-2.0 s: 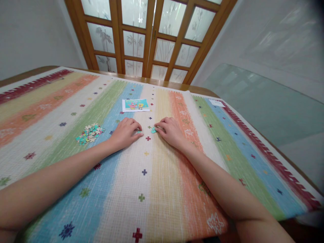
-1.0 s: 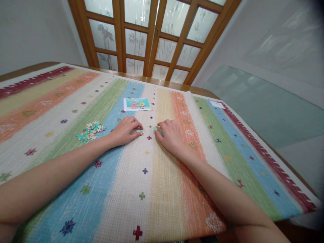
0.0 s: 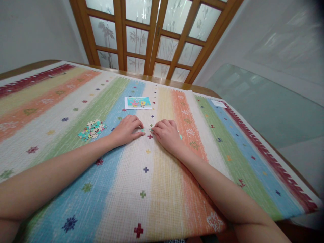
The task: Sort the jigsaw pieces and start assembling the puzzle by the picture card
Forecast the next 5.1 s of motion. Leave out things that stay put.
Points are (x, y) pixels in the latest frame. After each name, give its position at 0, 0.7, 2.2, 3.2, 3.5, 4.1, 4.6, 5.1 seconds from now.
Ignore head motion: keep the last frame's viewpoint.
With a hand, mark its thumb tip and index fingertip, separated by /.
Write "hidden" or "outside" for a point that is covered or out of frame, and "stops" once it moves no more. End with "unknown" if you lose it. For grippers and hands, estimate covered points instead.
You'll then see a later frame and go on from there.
pale green jigsaw piece: hidden hidden hidden (176, 139) (158, 137) (157, 137) (152, 129) (152, 130)
right hand: (153, 132)/(153, 133) (150, 135)/(146, 133) (183, 136)/(180, 137) (178, 139)/(178, 142) (160, 135)/(159, 137) (158, 139)/(157, 141) (152, 130)/(149, 128) (153, 131)/(151, 129)

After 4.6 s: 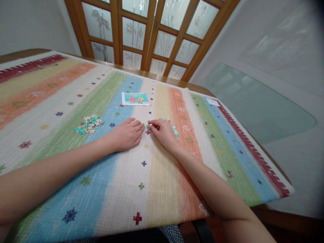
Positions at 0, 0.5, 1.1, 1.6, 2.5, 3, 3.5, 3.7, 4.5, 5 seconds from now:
pale multicolored jigsaw piece: hidden hidden hidden hidden (161, 123) (149, 128) (148, 128) (148, 128) (154, 125) (179, 114)
right hand: (150, 126)/(147, 124) (151, 127)/(148, 125) (150, 132)/(148, 132) (178, 123)/(176, 125) (163, 122)/(162, 124) (148, 131)/(151, 132) (150, 134)/(146, 130) (148, 137)/(145, 129) (158, 129)/(152, 124) (182, 118)/(178, 113)

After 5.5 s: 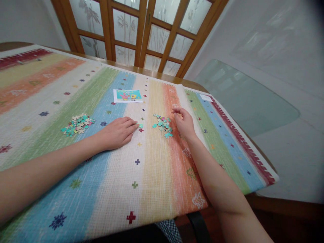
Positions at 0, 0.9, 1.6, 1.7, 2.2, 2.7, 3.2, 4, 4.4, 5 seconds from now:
pale multicolored jigsaw piece: (174, 110) (174, 122) hidden hidden hidden hidden hidden hidden hidden hidden
right hand: (176, 115)/(172, 110) (174, 125)/(172, 122) (168, 125)/(164, 123) (166, 125)/(163, 123) (168, 121)/(165, 122) (152, 135)/(154, 135) (153, 134)/(148, 133) (153, 134)/(156, 135) (154, 134)/(155, 133) (153, 133)/(152, 132)

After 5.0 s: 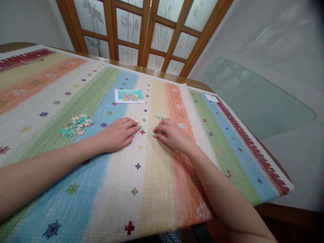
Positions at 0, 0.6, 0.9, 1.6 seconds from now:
turquoise and green jigsaw piece: (152, 134) (145, 128) stops
right hand: (155, 135)/(154, 134) (148, 130)/(149, 131) stops

